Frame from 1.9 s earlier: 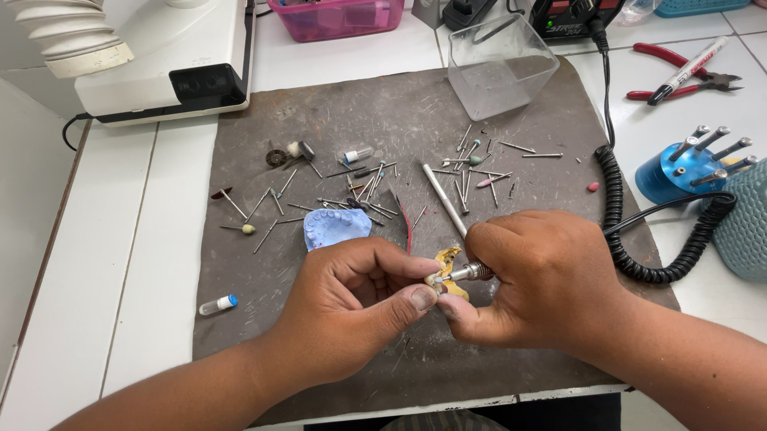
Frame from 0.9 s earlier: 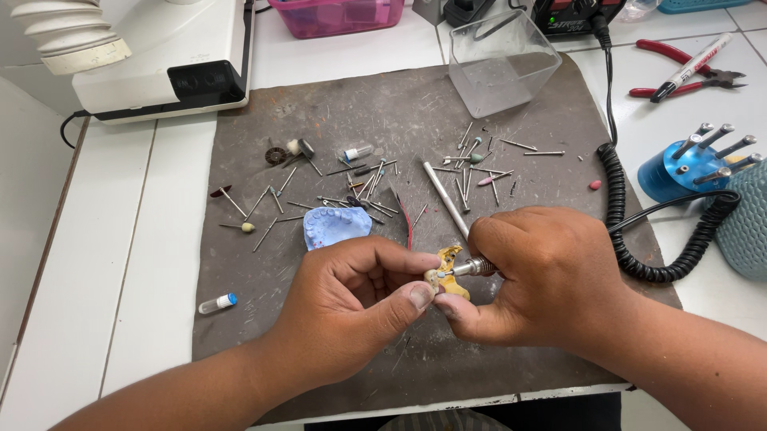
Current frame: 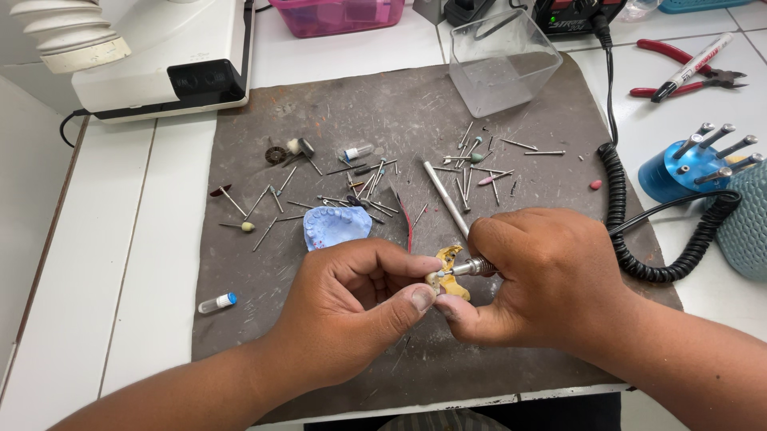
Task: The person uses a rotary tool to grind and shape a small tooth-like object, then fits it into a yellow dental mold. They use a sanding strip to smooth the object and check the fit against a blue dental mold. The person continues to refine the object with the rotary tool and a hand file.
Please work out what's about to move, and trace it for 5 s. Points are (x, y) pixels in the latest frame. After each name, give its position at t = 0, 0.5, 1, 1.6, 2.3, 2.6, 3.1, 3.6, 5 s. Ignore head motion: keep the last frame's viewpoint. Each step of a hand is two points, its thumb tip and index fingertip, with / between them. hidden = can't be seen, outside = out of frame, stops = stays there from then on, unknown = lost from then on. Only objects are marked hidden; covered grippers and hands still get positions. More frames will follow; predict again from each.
small ivory tooth-like dental piece: (433, 280) (433, 281) (434, 281) (429, 277) (433, 273) (436, 279) (428, 281) (432, 297) (432, 294)
corded rotary tool handpiece: (479, 267) (480, 270) (480, 270) (483, 264) (498, 302) (508, 312) (503, 294) (486, 280) (482, 280)
left hand: (423, 295)/(437, 276) (421, 294)/(436, 275) (424, 297)/(435, 277) (415, 285)/(433, 264) (418, 287)/(431, 265) (427, 297)/(431, 277) (424, 306)/(418, 279) (427, 321)/(418, 293) (427, 313)/(423, 290)
right hand: (443, 301)/(502, 271) (442, 301)/(500, 271) (445, 300)/(500, 272) (443, 295)/(499, 266) (454, 291)/(452, 260) (450, 292)/(455, 268) (451, 303)/(482, 276) (442, 315)/(497, 277) (442, 312)/(494, 278)

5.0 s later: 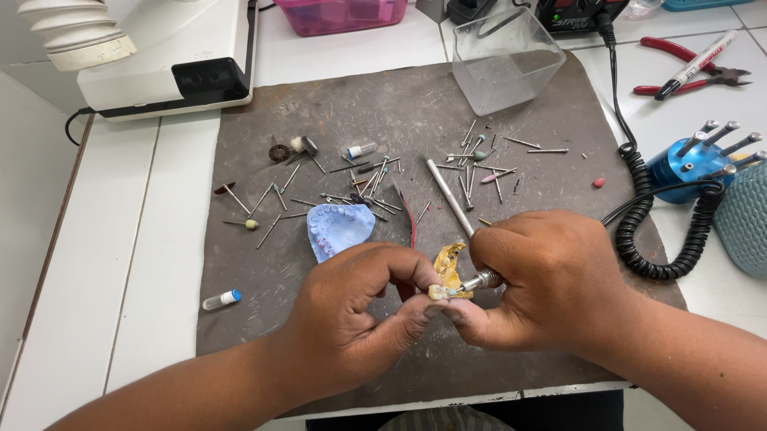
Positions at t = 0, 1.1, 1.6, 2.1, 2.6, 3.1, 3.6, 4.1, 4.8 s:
small ivory tooth-like dental piece: (437, 292) (439, 295) (440, 293) (440, 294) (445, 306) stops
left hand: (433, 311)/(428, 288) (433, 312)/(431, 291) (432, 312)/(428, 288) (433, 309)/(433, 288) (436, 319)/(449, 306) stops
right hand: (447, 309)/(500, 276) (447, 311)/(500, 275) (446, 311)/(500, 275) (444, 312)/(505, 273) (447, 327)/(500, 278) stops

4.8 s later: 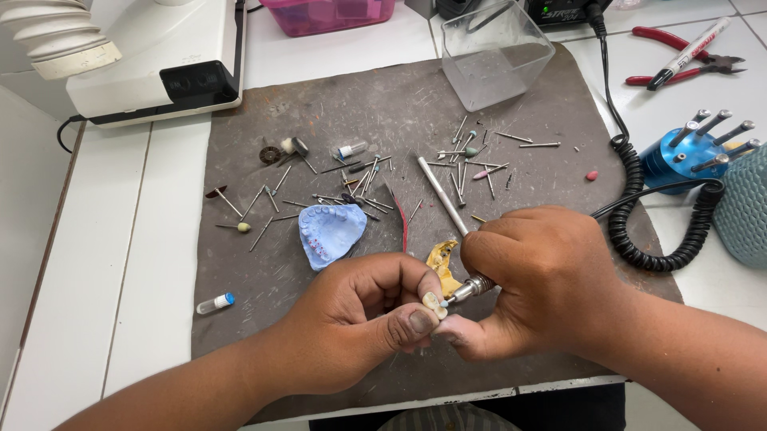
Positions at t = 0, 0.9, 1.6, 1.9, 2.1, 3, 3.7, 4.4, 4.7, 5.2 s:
corded rotary tool handpiece: (478, 285) (481, 286) (512, 325) (505, 323) (503, 319) (479, 281) stops
left hand: (426, 317)/(439, 309) (425, 317)/(442, 307) (431, 318)/(445, 302) (428, 304)/(441, 292) (427, 301)/(438, 294) (422, 308)/(424, 310) stops
right hand: (438, 330)/(489, 276) (439, 330)/(492, 278) (457, 316)/(442, 277) (456, 311)/(448, 278) (454, 310)/(448, 273) (437, 320)/(491, 277) (437, 319)/(491, 281) stops

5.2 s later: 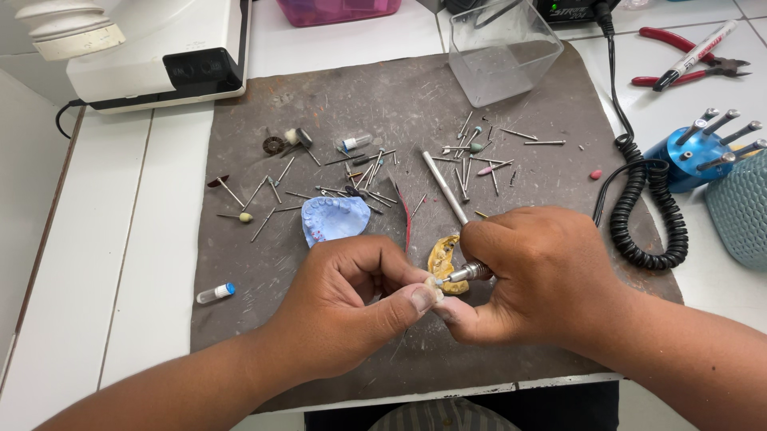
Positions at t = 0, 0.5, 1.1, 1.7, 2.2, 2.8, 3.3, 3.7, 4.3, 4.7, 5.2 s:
left hand: (421, 296)/(423, 296) (424, 302)/(421, 298) (422, 305)/(417, 297) (423, 304)/(418, 297) (425, 307)/(437, 296) (429, 307)/(437, 300) (429, 307)/(436, 303) (426, 306)/(436, 303) (426, 307)/(436, 304) (428, 307)/(435, 303) (432, 312)/(434, 306)

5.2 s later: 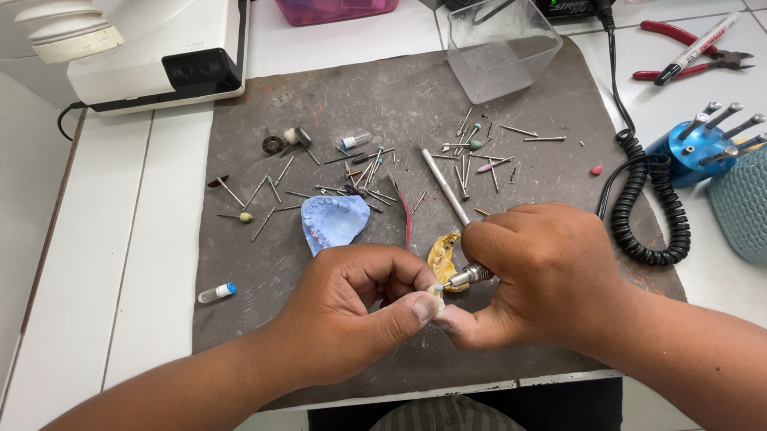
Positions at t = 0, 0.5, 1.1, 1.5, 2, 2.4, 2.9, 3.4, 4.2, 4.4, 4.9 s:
small ivory tooth-like dental piece: (436, 298) (433, 296) (434, 271) (449, 268) (453, 286) (456, 287) (456, 281) (454, 311) (459, 324) (455, 308) (455, 330)
corded rotary tool handpiece: (476, 274) (478, 264) (496, 297) (497, 297) (515, 314) (523, 312) (521, 312) (500, 282) (525, 345) (523, 340) (501, 308)
left hand: (430, 309)/(432, 303) (424, 306)/(429, 302) (421, 281)/(426, 269) (440, 284)/(439, 259) (443, 306)/(444, 279) (442, 300)/(440, 274) (442, 292)/(445, 273) (442, 311)/(445, 309) (448, 322)/(464, 314) (442, 332)/(450, 306) (447, 344)/(451, 338)
right hand: (439, 315)/(489, 266) (434, 310)/(493, 262) (458, 300)/(468, 269) (466, 298)/(474, 264) (468, 298)/(474, 275) (470, 297)/(475, 265) (470, 301)/(477, 268) (458, 339)/(509, 277) (448, 346)/(454, 299) (449, 331)/(454, 290) (450, 341)/(507, 299)

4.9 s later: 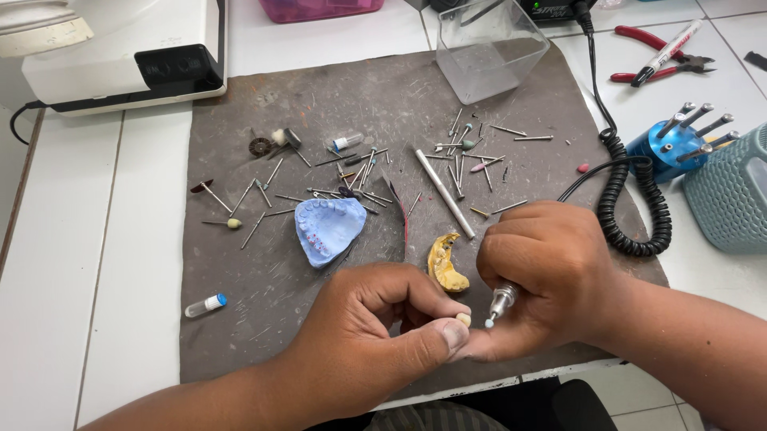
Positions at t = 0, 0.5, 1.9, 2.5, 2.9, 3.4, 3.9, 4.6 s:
corded rotary tool handpiece: (505, 296) (494, 297) (488, 297) (485, 300) (484, 298) stops
left hand: (456, 333)/(456, 328) (456, 340)/(459, 338) (453, 341)/(447, 338) stops
right hand: (455, 332)/(510, 286) (447, 336)/(507, 288) (445, 332)/(496, 288) (443, 330)/(496, 290) (444, 333)/(494, 287) (446, 330)/(488, 283) (439, 332)/(490, 282) (436, 337)/(493, 279)

